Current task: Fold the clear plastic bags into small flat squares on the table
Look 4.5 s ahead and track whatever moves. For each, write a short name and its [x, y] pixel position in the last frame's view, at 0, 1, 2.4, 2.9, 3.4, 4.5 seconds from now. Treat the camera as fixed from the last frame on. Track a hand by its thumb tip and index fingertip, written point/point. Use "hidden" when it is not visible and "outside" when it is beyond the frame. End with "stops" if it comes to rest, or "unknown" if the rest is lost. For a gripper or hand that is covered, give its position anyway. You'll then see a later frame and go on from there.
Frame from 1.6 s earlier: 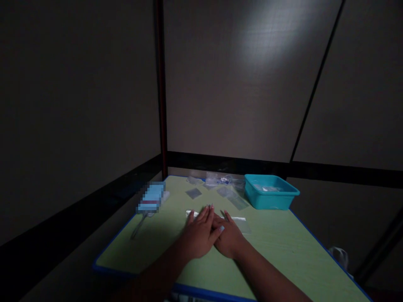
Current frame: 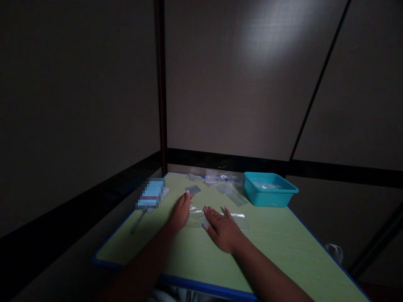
left hand: [189, 192]/[194, 197] [191, 194]/[196, 201] [197, 230]/[194, 213] [207, 213]/[201, 198] [200, 226]/[201, 207] unknown

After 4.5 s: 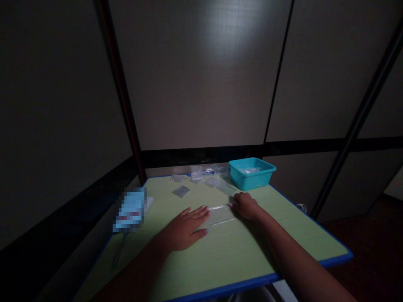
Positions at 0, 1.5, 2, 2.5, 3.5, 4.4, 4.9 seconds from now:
clear plastic bag: [214, 216] [215, 215] [215, 215] [215, 215] [219, 210] [216, 207] [207, 210]
right hand: [231, 204]/[235, 204] [228, 200]/[234, 208] [227, 198]/[230, 202] [230, 203]/[234, 206] [237, 194]/[238, 197] [219, 181]/[220, 184] [196, 192]/[199, 194]

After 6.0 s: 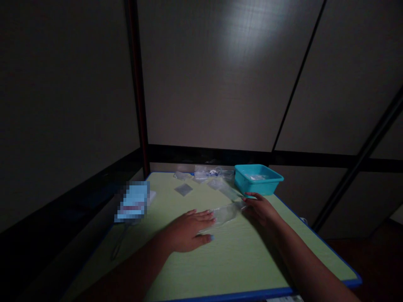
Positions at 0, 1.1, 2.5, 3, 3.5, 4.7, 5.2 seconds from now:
clear plastic bag: [220, 215] hidden [221, 216] [223, 214] [215, 210] [198, 219] [198, 218]
right hand: [244, 197]/[246, 193] [244, 215]/[240, 202] [238, 210]/[243, 218] [241, 202]/[243, 208] [219, 193]/[221, 197] [221, 228]/[210, 204] [220, 225]/[210, 203]

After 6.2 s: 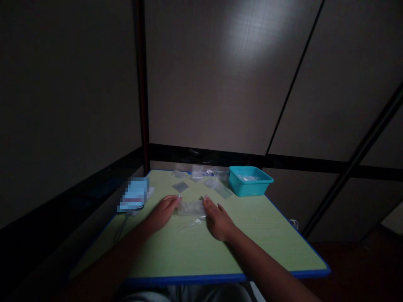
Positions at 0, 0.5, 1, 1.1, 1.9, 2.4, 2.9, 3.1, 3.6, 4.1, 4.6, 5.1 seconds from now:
left hand: [180, 198]/[184, 205] [186, 204]/[183, 210] [184, 214]/[180, 208] [183, 217]/[178, 202] [175, 213]/[179, 205] [191, 233]/[200, 223] [192, 236]/[200, 226] [192, 236]/[200, 226] [193, 237]/[200, 226] [188, 231]/[193, 229] [184, 225]/[184, 226] [192, 236]/[197, 216]
right hand: [211, 219]/[203, 199] [206, 218]/[202, 199] [210, 220]/[200, 201] [210, 221]/[200, 201] [200, 222]/[199, 203] [211, 224]/[205, 199] [211, 223]/[203, 201] [211, 221]/[202, 201] [211, 222]/[202, 200] [208, 224]/[197, 208] [199, 226]/[197, 208] [198, 229]/[196, 208]

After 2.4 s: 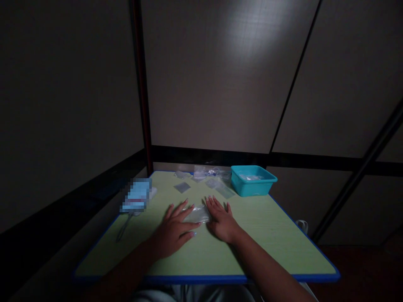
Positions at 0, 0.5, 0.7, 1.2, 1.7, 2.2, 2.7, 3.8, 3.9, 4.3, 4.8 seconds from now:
left hand: [191, 233]/[200, 223] [192, 236]/[200, 226] [192, 236]/[201, 226] [193, 237]/[200, 226] [188, 231]/[193, 229] [184, 225]/[184, 226] [192, 236]/[197, 216] [190, 238]/[198, 218] stops
right hand: [212, 224]/[206, 199] [211, 223]/[204, 201] [211, 221]/[202, 201] [212, 223]/[202, 200] [209, 224]/[198, 208] [199, 226]/[198, 208] [198, 229]/[196, 208] [207, 215]/[207, 199] [206, 216]/[204, 199] [202, 220]/[197, 207] [207, 214]/[205, 201]

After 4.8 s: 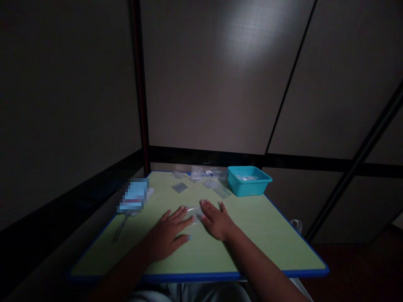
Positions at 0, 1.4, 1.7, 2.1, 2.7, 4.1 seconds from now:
right hand: [204, 214]/[202, 201] [209, 211]/[211, 211] [207, 214]/[211, 215] [208, 211]/[211, 213] [211, 210]/[212, 200] [202, 226]/[198, 210]

